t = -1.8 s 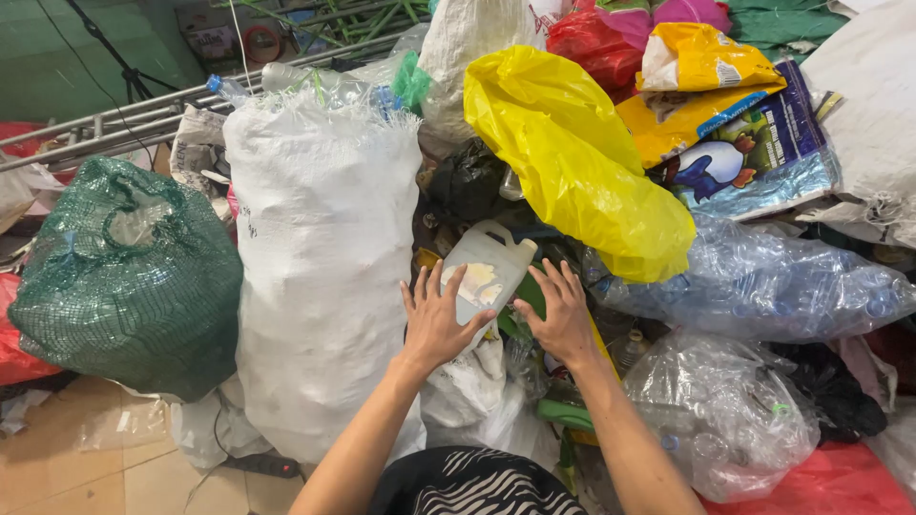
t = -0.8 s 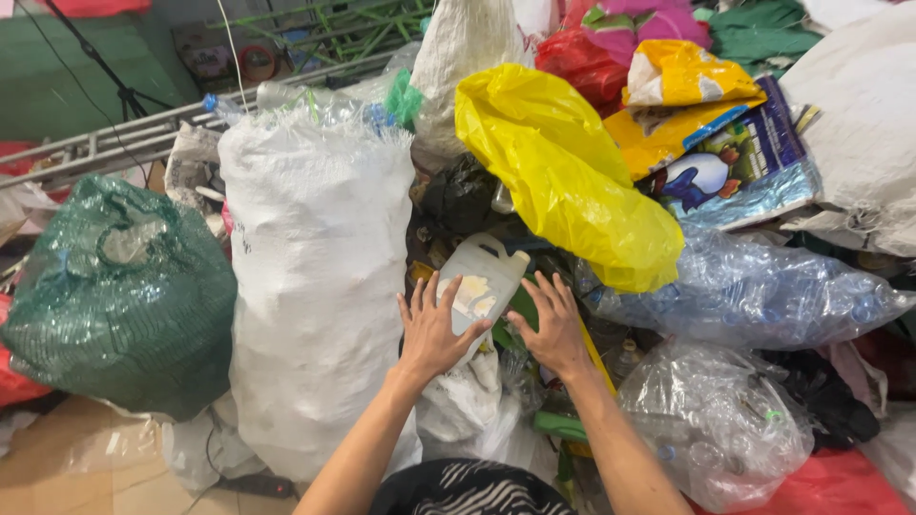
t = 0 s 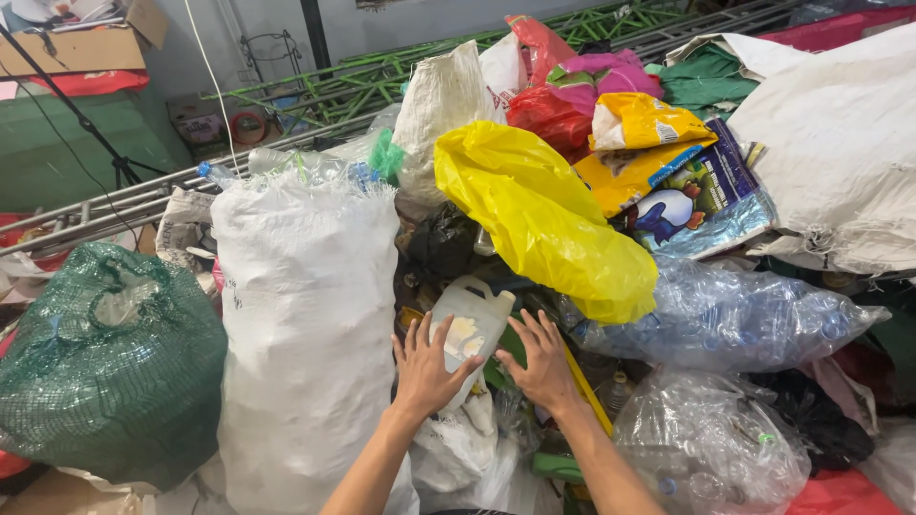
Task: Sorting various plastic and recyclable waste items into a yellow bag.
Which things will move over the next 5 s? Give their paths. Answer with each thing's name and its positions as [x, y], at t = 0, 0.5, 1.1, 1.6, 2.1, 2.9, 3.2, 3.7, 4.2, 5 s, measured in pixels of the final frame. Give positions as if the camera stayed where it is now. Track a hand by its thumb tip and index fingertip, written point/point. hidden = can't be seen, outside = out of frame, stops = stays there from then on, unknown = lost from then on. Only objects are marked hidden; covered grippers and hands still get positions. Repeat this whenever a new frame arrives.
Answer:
yellow plastic bag: [544, 219] [544, 219] [562, 218] [514, 233] [486, 288] [497, 292] [580, 316] [630, 400] [521, 356] [538, 374]
left hand: [480, 360]/[448, 315] [482, 362]/[449, 318] [476, 365]/[442, 323] [502, 371]/[480, 335] [404, 367]/[413, 361] [396, 354]/[375, 317] [442, 361]/[437, 362] [506, 432]/[517, 447] [406, 367]/[403, 347] [464, 423]/[470, 402]
right hand: [498, 354]/[512, 318] [499, 355]/[512, 321] [586, 316]/[608, 293] [484, 373]/[480, 344] [539, 335]/[571, 322] [629, 341]/[619, 357] [780, 348]/[786, 366] [766, 386]/[760, 390] [570, 395]/[572, 375] [586, 369]/[588, 355]

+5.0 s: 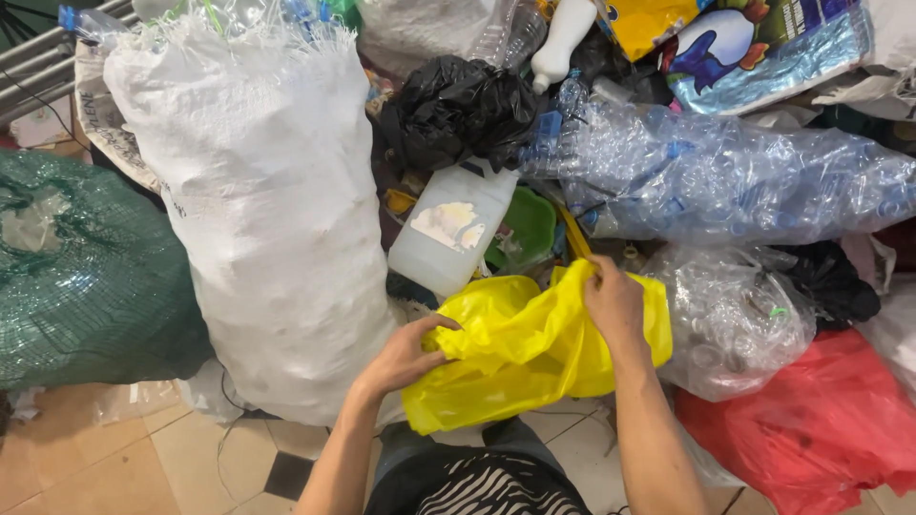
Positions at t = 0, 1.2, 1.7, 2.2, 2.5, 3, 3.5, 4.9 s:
yellow plastic bag: [530, 348] [453, 338] [448, 342] [504, 326] [517, 325] [520, 336] [490, 351] [476, 291]
white plastic jerrycan: [452, 226] [437, 214] [433, 214] [612, 186] [686, 255] [664, 298] [567, 313] [487, 331]
left hand: [447, 357]/[453, 328] [352, 329]/[360, 324] [370, 331]/[359, 320] [439, 259]/[449, 240] [509, 231]/[523, 223] [562, 222]/[559, 215] [520, 240]/[529, 239] [463, 339]/[457, 299]
right hand: [591, 276]/[593, 258] [474, 192]/[498, 198] [452, 227]/[472, 203] [605, 244]/[645, 202] [661, 305]/[712, 275] [629, 345]/[678, 308] [541, 351]/[592, 307] [529, 348]/[517, 355]

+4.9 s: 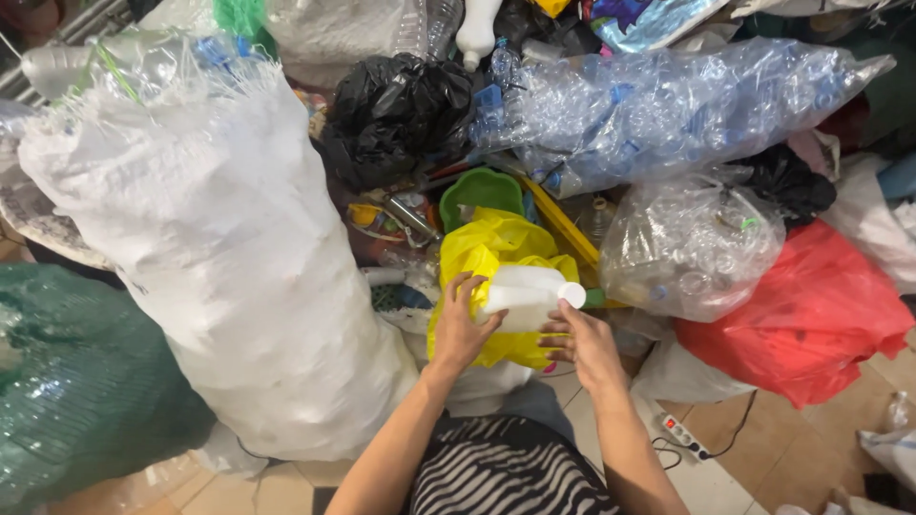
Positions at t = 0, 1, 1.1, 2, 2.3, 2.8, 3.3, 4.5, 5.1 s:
yellow plastic bag: [498, 265] [510, 209] [522, 204] [499, 286] [483, 245] [510, 250] [534, 264] [492, 260] [533, 252]
white plastic jerrycan: [527, 298] [589, 261] [595, 270] [590, 229] [578, 224] [604, 211] [572, 215] [547, 235] [550, 240]
left hand: [503, 315]/[483, 279] [489, 183]/[476, 193] [498, 161]/[486, 168] [466, 313]/[465, 315] [521, 297]/[503, 294] [451, 269]/[459, 257] [547, 316]/[533, 293] [451, 285]/[427, 283] [465, 276]/[459, 267]
right hand: [568, 302]/[557, 313] [667, 278]/[652, 266] [671, 291]/[654, 272] [632, 227]/[629, 237] [614, 222]/[611, 231] [648, 213]/[650, 221] [593, 246]/[603, 231] [591, 231]/[592, 223] [575, 208]/[583, 199]

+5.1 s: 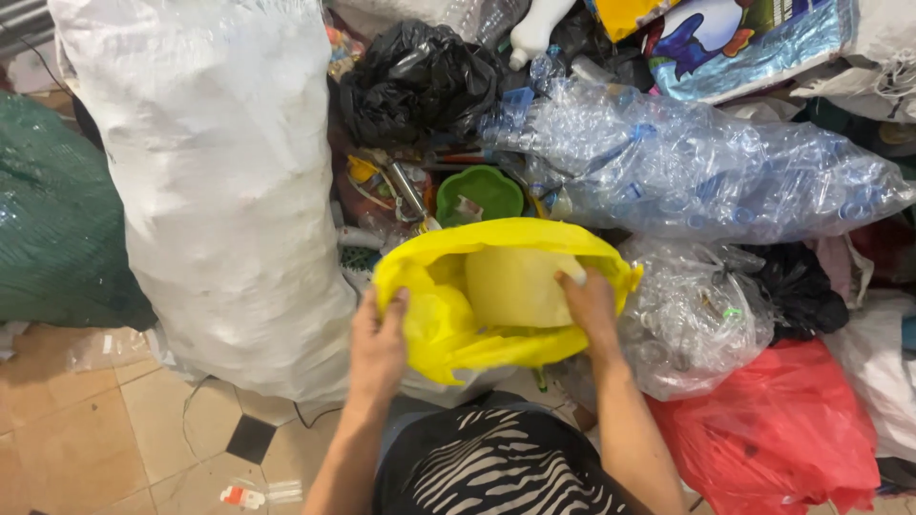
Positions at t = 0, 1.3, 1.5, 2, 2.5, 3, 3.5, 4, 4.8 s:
yellow plastic bag: [479, 300] [464, 362] [463, 359] [461, 353] [464, 338] [469, 322] [463, 332] [475, 345] [470, 362]
white plastic jerrycan: [522, 289] [511, 354] [515, 348] [515, 340] stops
small clear plastic bottle: hidden [394, 251] [394, 251] [394, 251] [394, 251] [413, 237] [411, 237] [481, 282] [500, 370]
left hand: [403, 293]/[406, 280] [394, 350]/[405, 346] [387, 345]/[397, 341] [390, 337]/[398, 333] [400, 323]/[408, 324] [410, 322]/[411, 323] [394, 323]/[396, 323] [415, 332]/[421, 321] [419, 338]/[416, 333]
right hand: [559, 271]/[574, 266] [517, 359]/[531, 329] [519, 340]/[529, 324] [490, 316]/[489, 305] [452, 274]/[449, 269] [441, 249]/[440, 253] [445, 250]/[440, 252] [529, 317]/[525, 316] [543, 310]/[513, 314]

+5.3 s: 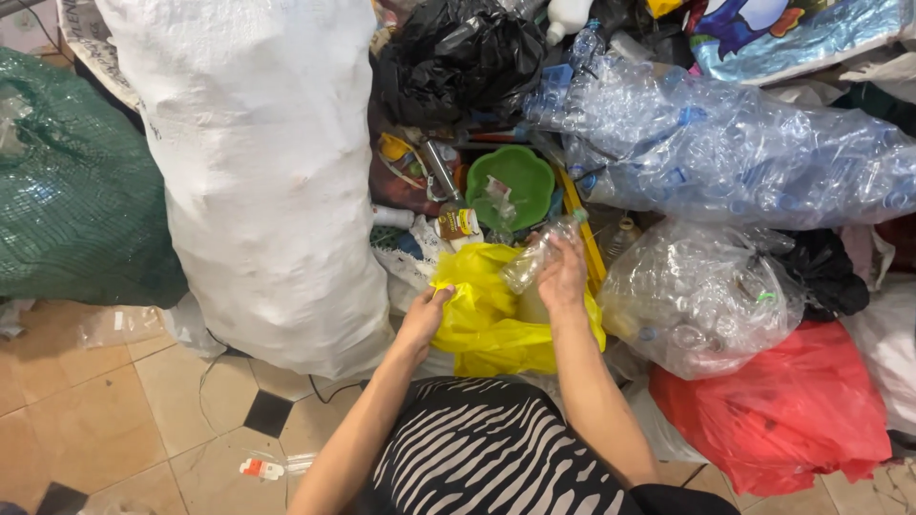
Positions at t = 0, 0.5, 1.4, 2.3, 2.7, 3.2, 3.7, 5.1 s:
yellow plastic bag: [501, 312] [496, 304] [491, 274] [513, 299] [522, 317] [525, 317] [514, 318] [489, 280]
small clear plastic bottle: [541, 253] [534, 305] hidden hidden hidden hidden hidden hidden
small yellow-labelled bottle with white cap: [458, 225] [458, 225] [456, 195] [482, 269] [493, 283] [488, 292] [537, 262] hidden
chrome shower head: [442, 173] [442, 173] [442, 173] [442, 173] [442, 173] [442, 173] [442, 173] [480, 143]
left hand: [450, 290]/[447, 287] [444, 285]/[447, 285] [439, 283]/[446, 287] [454, 264]/[463, 275] [487, 285]/[495, 296] [482, 290]/[487, 298] [465, 293]/[470, 300] [425, 305]/[434, 308]
right hand: [553, 237]/[557, 228] [539, 302]/[536, 297] [459, 218]/[461, 214] [512, 257]/[509, 259] [517, 273]/[520, 277] [515, 277]/[517, 274] [571, 256]/[568, 253] [475, 160]/[482, 149]

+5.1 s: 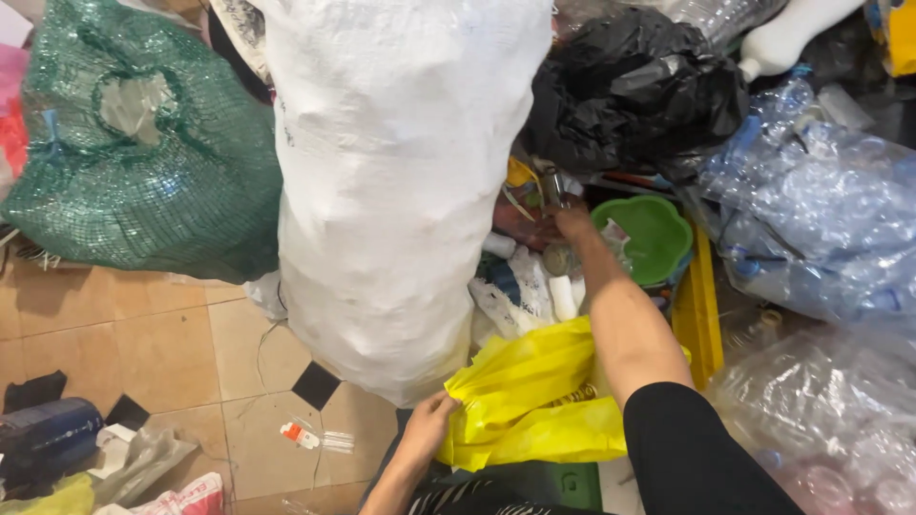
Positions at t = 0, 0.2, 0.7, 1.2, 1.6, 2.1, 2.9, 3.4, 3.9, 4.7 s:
yellow plastic bag: [537, 398] [553, 398] [554, 417] [592, 481] stops
chrome shower head: [557, 207] [532, 219] [574, 358] outside [566, 509] outside outside outside outside outside
left hand: [455, 400]/[466, 399] [453, 402]/[464, 399] [483, 402]/[491, 389] [526, 410]/[510, 383] [513, 411]/[518, 395] [516, 383]/[556, 390] [513, 399]/[524, 383] [532, 392]/[548, 380] [567, 430]/[514, 385] [498, 393]/[530, 379]
right hand: [545, 210]/[556, 194] [542, 213]/[528, 219] [564, 365]/[576, 324] [579, 484]/[559, 473] [554, 473]/[564, 467] [575, 466]/[587, 455] [561, 474]/[570, 466] [569, 475]/[574, 472] [565, 473]/[572, 478] [556, 473]/[564, 456]

